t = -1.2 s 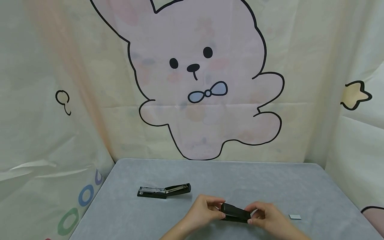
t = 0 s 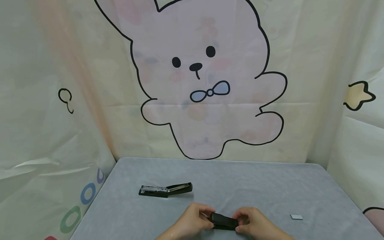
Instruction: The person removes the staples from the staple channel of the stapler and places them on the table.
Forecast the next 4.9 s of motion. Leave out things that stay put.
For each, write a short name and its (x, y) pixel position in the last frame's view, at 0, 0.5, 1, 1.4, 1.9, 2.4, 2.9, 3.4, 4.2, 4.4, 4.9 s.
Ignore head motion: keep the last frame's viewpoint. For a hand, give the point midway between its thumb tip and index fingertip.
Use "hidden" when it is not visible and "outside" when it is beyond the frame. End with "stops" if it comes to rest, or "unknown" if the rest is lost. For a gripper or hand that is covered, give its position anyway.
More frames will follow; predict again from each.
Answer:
black stapler with orange pusher: (224, 223) (223, 221) (222, 221) (221, 221) (221, 221) (222, 221) (225, 221) (229, 222) (235, 223) stops
left hand: (217, 223) (208, 218) (209, 222) (209, 225) stops
right hand: (237, 228) (231, 221) (222, 220) (219, 221) (218, 221) (221, 218) (232, 214) (246, 215) (263, 223) (264, 225) (266, 229)

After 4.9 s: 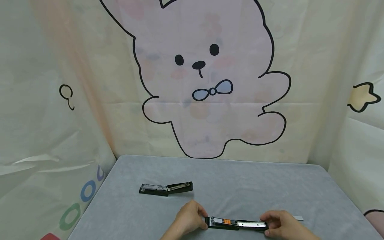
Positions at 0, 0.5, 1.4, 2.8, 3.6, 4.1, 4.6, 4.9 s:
silver strip of staples: (219, 221) (219, 221) (219, 221) (217, 220) (216, 218) (216, 219) (222, 218) (232, 219)
right hand: (267, 229) (263, 215) (232, 224) (223, 225) (219, 224) (221, 223) (228, 221) (238, 222)

